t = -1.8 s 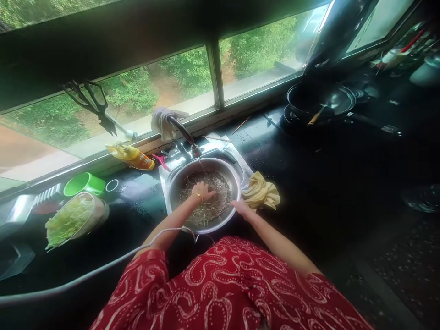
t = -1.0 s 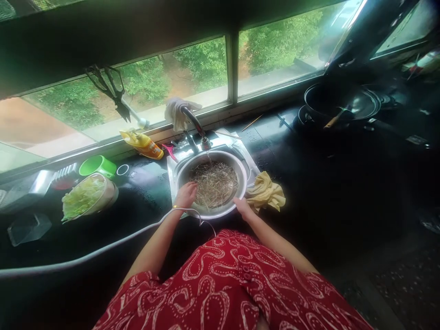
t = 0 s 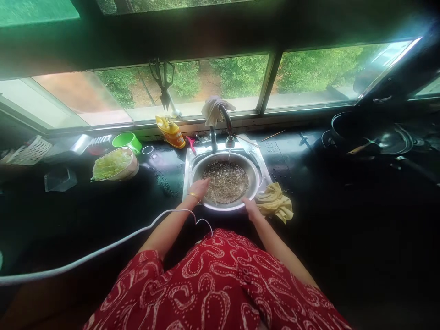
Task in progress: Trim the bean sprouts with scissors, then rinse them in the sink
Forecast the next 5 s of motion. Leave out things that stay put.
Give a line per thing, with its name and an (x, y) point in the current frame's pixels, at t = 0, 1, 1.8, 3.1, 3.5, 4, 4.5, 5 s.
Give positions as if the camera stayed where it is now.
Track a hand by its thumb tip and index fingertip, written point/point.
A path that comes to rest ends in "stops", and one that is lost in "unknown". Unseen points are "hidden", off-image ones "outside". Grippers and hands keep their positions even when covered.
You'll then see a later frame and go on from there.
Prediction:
left hand: (206, 184)/(210, 180) (215, 177)/(212, 173) (223, 185)/(226, 177) (208, 182)/(210, 179) (205, 187)/(206, 188) (205, 187)/(206, 188) (204, 187)/(206, 187) (235, 176)/(235, 176)

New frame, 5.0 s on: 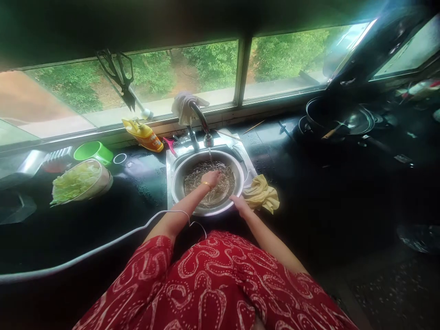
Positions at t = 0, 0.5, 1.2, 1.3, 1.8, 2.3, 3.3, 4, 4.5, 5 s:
left hand: (220, 176)/(220, 175) (212, 165)/(213, 167) (210, 187)/(209, 178) (213, 190)/(214, 182) (230, 179)/(228, 169) (220, 190)/(222, 183) (218, 193)/(219, 183) (205, 176)/(205, 171) (206, 172)/(204, 173) (206, 169)/(206, 171)

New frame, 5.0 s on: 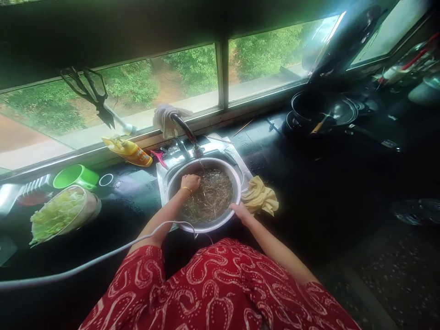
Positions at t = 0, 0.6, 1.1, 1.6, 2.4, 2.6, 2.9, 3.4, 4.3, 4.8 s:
left hand: (200, 179)/(200, 180) (210, 204)/(213, 202) (196, 196)/(197, 198) (195, 190)/(196, 190) (198, 184)/(200, 181) (197, 186)/(200, 184) (205, 182)/(204, 172) (213, 201)/(218, 192) (213, 205)/(216, 202) (204, 199)/(202, 197)

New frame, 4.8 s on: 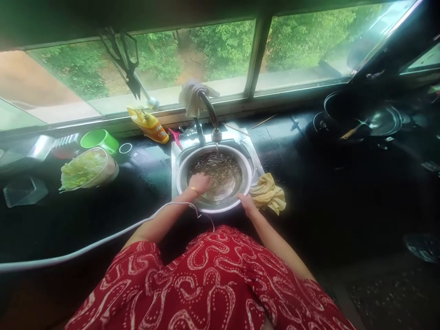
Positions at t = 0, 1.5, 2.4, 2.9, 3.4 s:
left hand: (211, 183)/(210, 182) (234, 165)/(227, 156) (181, 182)/(173, 174) (185, 185)/(187, 184) (185, 185)/(186, 182)

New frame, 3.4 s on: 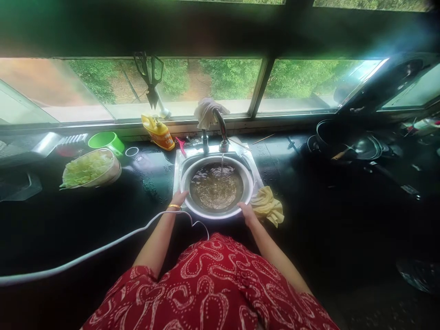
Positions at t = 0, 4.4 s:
large metal basin: (217, 186) (132, 202)
right hand: (237, 204)/(238, 205) (243, 181)/(242, 181)

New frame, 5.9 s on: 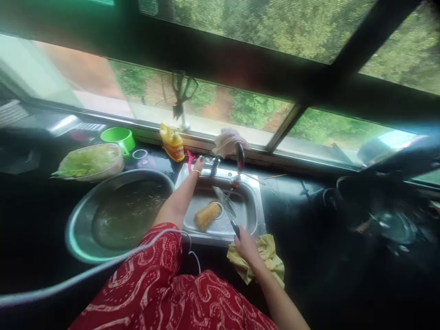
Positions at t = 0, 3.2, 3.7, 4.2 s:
wooden chopstick: (273, 176) (273, 176) (259, 175) (235, 190)
wooden chopstick: hidden (259, 179) (247, 184) (233, 190)
right hand: (239, 237)/(237, 234) (275, 191)/(273, 187) (255, 173)/(256, 173) (232, 182)/(229, 183)

